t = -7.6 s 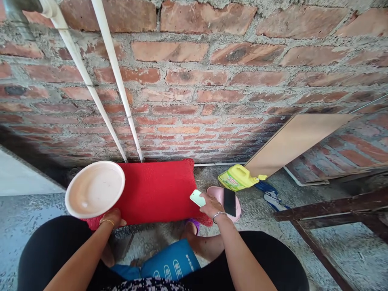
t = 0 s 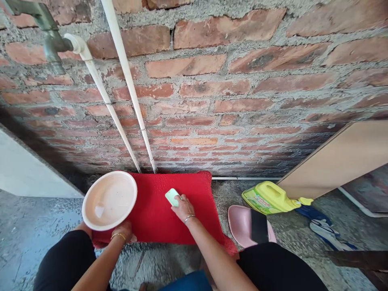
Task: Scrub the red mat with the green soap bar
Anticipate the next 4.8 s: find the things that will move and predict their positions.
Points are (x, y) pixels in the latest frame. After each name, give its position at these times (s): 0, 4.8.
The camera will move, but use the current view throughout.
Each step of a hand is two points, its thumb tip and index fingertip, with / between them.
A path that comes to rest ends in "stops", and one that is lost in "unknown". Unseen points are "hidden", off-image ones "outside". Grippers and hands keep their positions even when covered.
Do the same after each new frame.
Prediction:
green soap bar: (173, 197) (184, 221)
right hand: (174, 207)/(174, 200) (190, 241)/(184, 218)

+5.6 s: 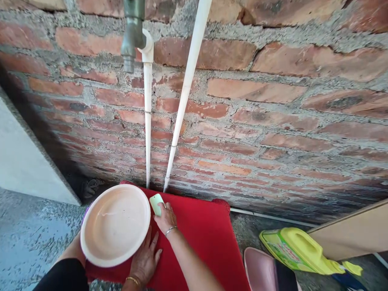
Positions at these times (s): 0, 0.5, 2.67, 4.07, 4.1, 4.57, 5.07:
green soap bar: (158, 205) (235, 216) (215, 226) (217, 251) (227, 254) (187, 232) (232, 247)
left hand: (157, 247)/(156, 232) (156, 247)/(155, 232) (154, 251)/(155, 234) (149, 271)/(144, 244) (150, 272)/(145, 244) stops
right hand: (156, 217)/(157, 205) (227, 220)/(230, 215) (203, 235)/(205, 225) (221, 273)/(218, 254) (230, 274)/(227, 255) (192, 245)/(195, 235) (231, 257)/(234, 250)

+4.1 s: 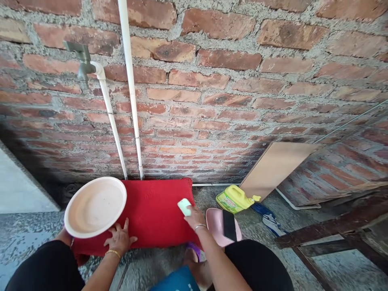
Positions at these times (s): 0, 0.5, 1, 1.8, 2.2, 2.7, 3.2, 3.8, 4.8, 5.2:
green soap bar: (186, 208) (159, 202) (189, 203) (194, 219) (153, 235) (169, 231) (181, 234) (144, 235) (138, 218) (155, 214)
left hand: (132, 236)/(126, 219) (132, 237)/(128, 218) (132, 236)/(128, 218) (133, 236)/(128, 217) (133, 236)/(128, 217) (131, 238)/(127, 218) (117, 234)/(120, 226) (112, 232)/(120, 223) (113, 231)/(120, 220) (114, 230)/(121, 220)
right hand: (186, 218)/(186, 209) (162, 208)/(164, 202) (189, 209)/(191, 205) (193, 230)/(193, 221) (162, 247)/(157, 235) (177, 244)/(174, 232) (184, 244)/(179, 233) (150, 238)/(150, 230) (143, 228)/(140, 220) (158, 222)/(155, 215)

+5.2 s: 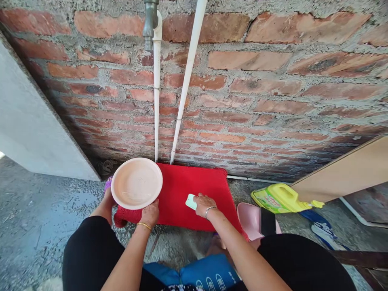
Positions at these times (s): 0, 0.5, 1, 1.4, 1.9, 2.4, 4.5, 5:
green soap bar: (192, 202) (171, 195) (166, 191) (216, 195) (196, 201) (186, 205) hidden hidden
left hand: (152, 209)/(156, 200) (153, 209)/(157, 201) (155, 210)/(158, 202) (160, 213)/(160, 202) (164, 216)/(158, 198) (160, 214)/(155, 204) unknown
right hand: (197, 210)/(191, 202) (180, 205)/(174, 195) (173, 201)/(169, 191) (220, 203)/(216, 195) (201, 213)/(198, 201) (189, 218)/(187, 206) unknown

